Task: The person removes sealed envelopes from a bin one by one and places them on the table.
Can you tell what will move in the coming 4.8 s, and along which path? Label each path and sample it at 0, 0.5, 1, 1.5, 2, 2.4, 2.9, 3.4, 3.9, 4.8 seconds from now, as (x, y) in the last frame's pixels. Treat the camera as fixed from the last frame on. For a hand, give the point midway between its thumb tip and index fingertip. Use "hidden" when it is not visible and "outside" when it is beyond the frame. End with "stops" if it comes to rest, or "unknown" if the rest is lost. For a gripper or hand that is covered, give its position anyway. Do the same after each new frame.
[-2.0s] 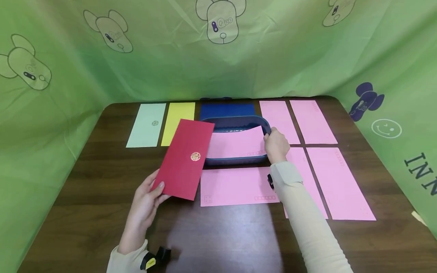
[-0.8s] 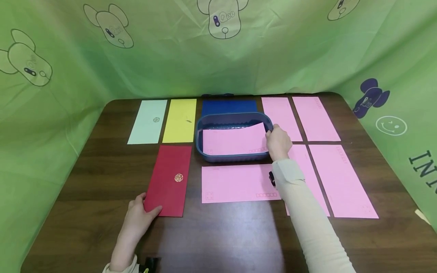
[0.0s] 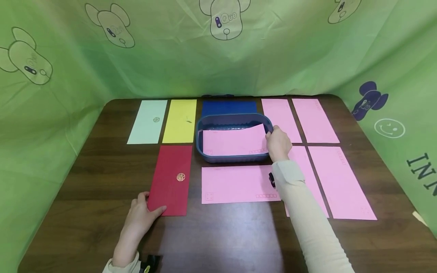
left hand: (158, 202) (160, 201) (160, 201) (162, 196) (199, 159) (222, 140) (219, 138) (219, 138) (221, 132) (223, 127)

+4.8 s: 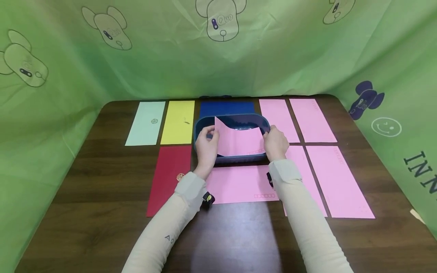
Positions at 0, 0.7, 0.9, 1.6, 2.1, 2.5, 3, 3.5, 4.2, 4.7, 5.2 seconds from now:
pink envelope: (237, 142) (227, 141) (227, 142) (220, 155) (190, 159) (158, 165) (133, 180) stops
left hand: (221, 128) (206, 137) (208, 144) (199, 168) (169, 181) (140, 193) (114, 204) (110, 209) (116, 213) stops

